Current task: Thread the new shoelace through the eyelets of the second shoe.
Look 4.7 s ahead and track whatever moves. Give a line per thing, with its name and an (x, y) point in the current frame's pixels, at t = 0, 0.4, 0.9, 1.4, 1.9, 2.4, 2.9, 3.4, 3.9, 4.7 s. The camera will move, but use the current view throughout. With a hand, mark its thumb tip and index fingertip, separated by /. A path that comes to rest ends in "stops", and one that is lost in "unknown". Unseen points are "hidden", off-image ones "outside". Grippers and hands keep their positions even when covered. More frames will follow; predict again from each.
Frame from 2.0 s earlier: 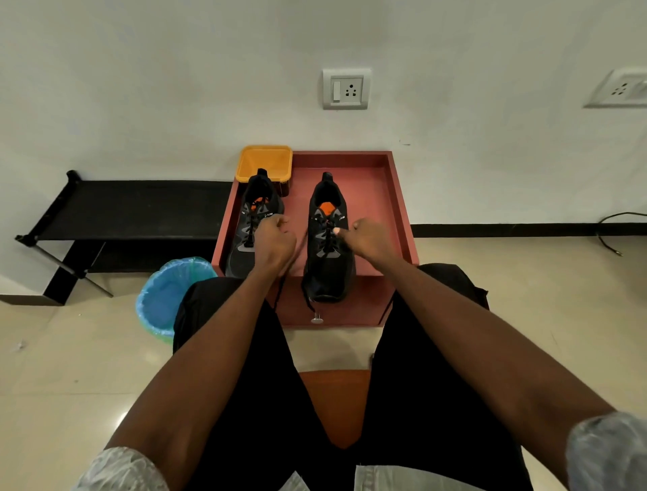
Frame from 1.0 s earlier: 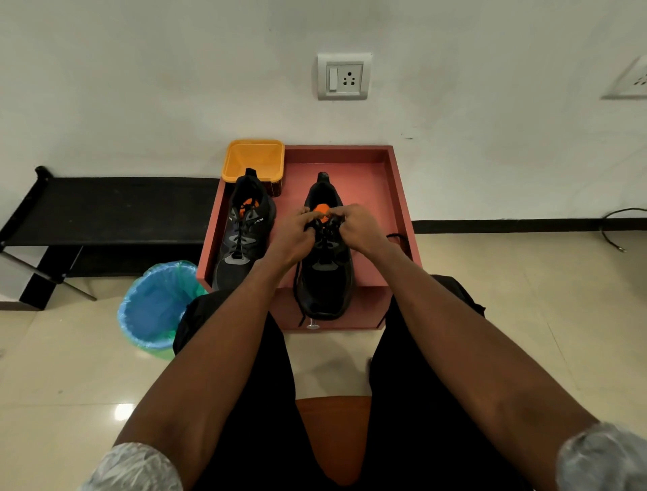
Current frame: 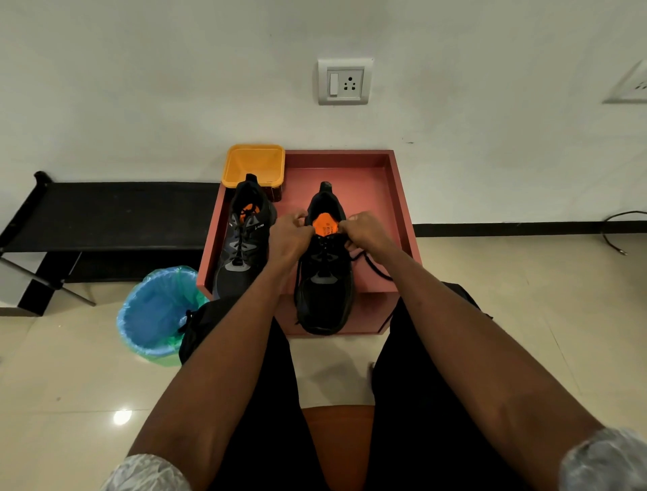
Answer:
black shoelace: (326, 248) (327, 247) (329, 247) (319, 237) (310, 223) (327, 244) (308, 243) (298, 259) (321, 255) (318, 250)
left hand: (312, 229)/(316, 224) (319, 228)/(316, 241) (320, 233)/(320, 236) (300, 224)/(298, 205) (256, 210)/(257, 206) (314, 222)/(316, 226) (285, 215)/(282, 215) (278, 254)/(275, 259) (309, 229)/(295, 241) (306, 228)/(293, 242)
right hand: (344, 230)/(344, 240) (338, 227)/(345, 237) (336, 228)/(344, 239) (338, 226)/(346, 236) (338, 227)/(348, 236) (336, 227)/(344, 236) (326, 229)/(339, 237) (329, 229)/(341, 237) (331, 231)/(342, 243) (323, 232)/(320, 235)

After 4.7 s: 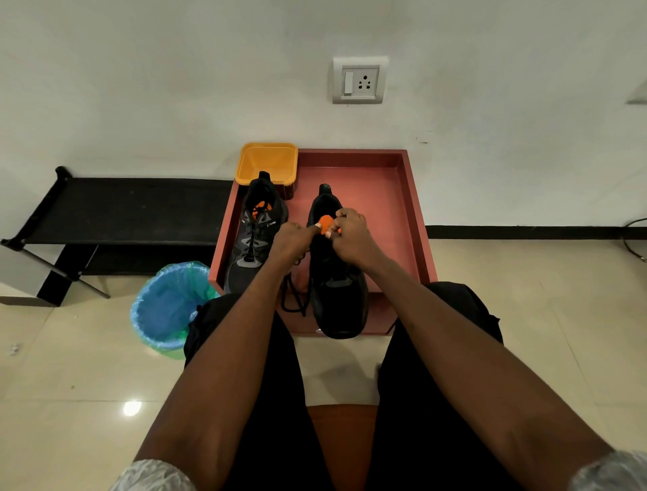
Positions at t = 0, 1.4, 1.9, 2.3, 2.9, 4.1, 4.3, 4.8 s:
black shoelace: (329, 248) (331, 247) (348, 233) (346, 246) (339, 255) (342, 243) (343, 241) (335, 245)
left hand: (318, 226)/(304, 240) (325, 224)/(310, 239) (324, 225)/(312, 240) (323, 225)/(312, 240) (319, 240)/(316, 243) (328, 231)/(319, 241) stops
right hand: (335, 230)/(331, 234) (340, 236)/(334, 233) (370, 219)/(370, 196) (364, 211)/(366, 207) (346, 234)/(355, 243) (359, 235)/(357, 234) (360, 233)/(359, 228) (345, 244)/(340, 235)

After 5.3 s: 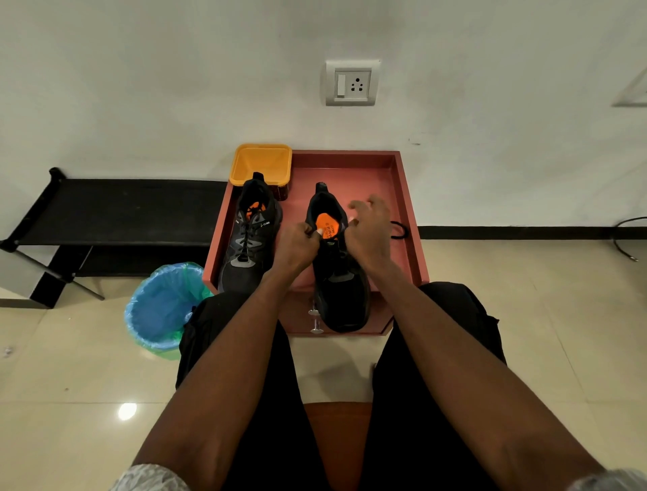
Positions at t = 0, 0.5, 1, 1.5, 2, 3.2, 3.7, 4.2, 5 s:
black shoelace: (339, 243) (335, 234) (330, 243) (344, 234) (345, 232) (332, 241) (365, 243) (338, 252) (343, 248)
left hand: (321, 230)/(313, 244) (320, 231)/(311, 245) (321, 230)/(313, 245) (320, 231)/(313, 246) (319, 231)/(310, 246) (322, 230)/(313, 246) (320, 230)/(312, 245) (320, 235)/(317, 228) (339, 240)/(328, 248)
right hand: (354, 223)/(352, 208) (360, 216)/(357, 213) (337, 242)/(330, 234) (368, 222)/(367, 207) (366, 218)/(360, 218) (336, 242)/(330, 238) (388, 226)/(394, 217) (351, 228)/(357, 217) (346, 228)/(339, 235)

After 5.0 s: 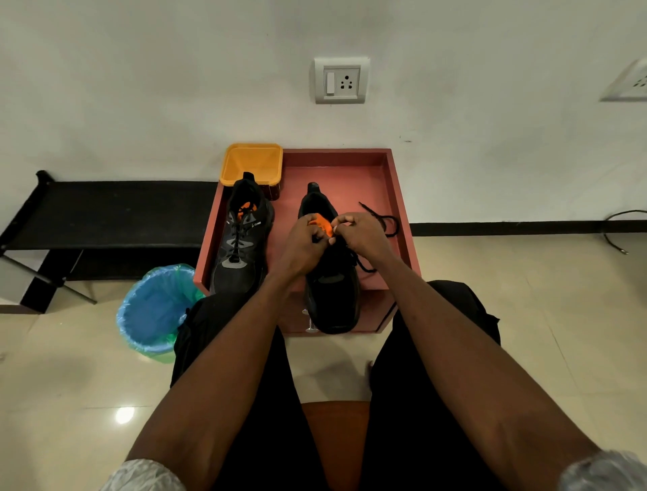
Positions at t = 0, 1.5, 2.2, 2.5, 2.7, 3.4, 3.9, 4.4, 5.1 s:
black shoelace: (335, 247) (329, 244) (322, 238) (329, 242) (318, 232) (323, 255) (323, 252) (327, 249) (330, 246)
left hand: (330, 239)/(320, 248) (318, 236)/(321, 227) (300, 224)/(304, 208) (319, 234)/(321, 237) (284, 212)/(286, 212) (304, 236)/(299, 247) (312, 236)/(319, 233) (318, 239)/(316, 244) (317, 241)/(320, 233)

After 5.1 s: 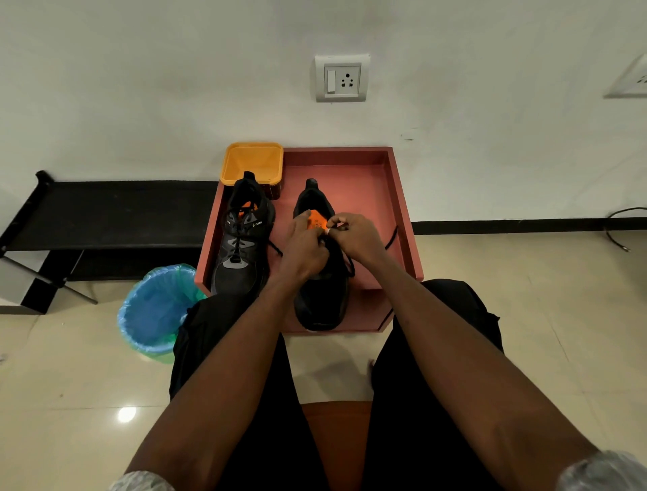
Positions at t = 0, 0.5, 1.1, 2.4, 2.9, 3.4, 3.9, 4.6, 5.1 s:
black shoelace: (332, 246) (309, 239) (320, 236) (309, 249) (322, 242) (288, 248) (317, 247) (314, 251) (321, 244)
left hand: (318, 241)/(321, 233) (282, 233)/(289, 231) (304, 221)/(306, 229) (282, 215)/(284, 205) (312, 229)/(312, 236) (235, 216)/(233, 209) (315, 216)/(296, 243) (305, 232)/(295, 246) (304, 230)/(290, 246)
right hand: (328, 231)/(326, 234) (336, 231)/(329, 232) (337, 232)/(330, 233) (331, 229)/(326, 228) (334, 229)/(327, 231) (342, 227)/(338, 230) (327, 235)/(327, 226) (329, 233)/(320, 223) (341, 233)/(334, 235)

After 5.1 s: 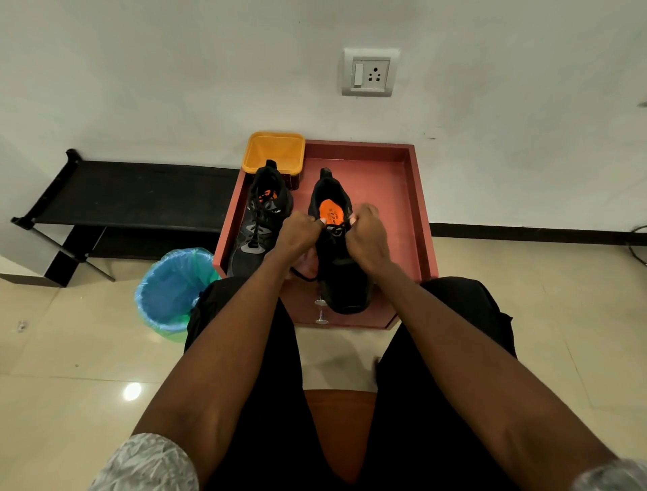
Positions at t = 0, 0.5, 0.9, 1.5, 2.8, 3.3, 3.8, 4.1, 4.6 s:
black shoelace: (339, 235) (331, 239) (345, 224) (338, 234) (353, 237) (346, 243) (346, 243) (340, 240) (354, 235)
left hand: (322, 221)/(308, 235) (325, 217)/(312, 235) (322, 217)/(309, 232) (327, 214)/(321, 239) (334, 217)/(320, 234) (330, 228)/(323, 236) (328, 228)/(328, 237) stops
right hand: (358, 225)/(352, 227) (345, 235)/(335, 220) (379, 215)/(374, 213) (348, 231)/(345, 226) (372, 215)/(382, 211) (365, 224)/(370, 212) (356, 224)/(355, 206) (347, 242)/(340, 237) (377, 233)/(371, 231)

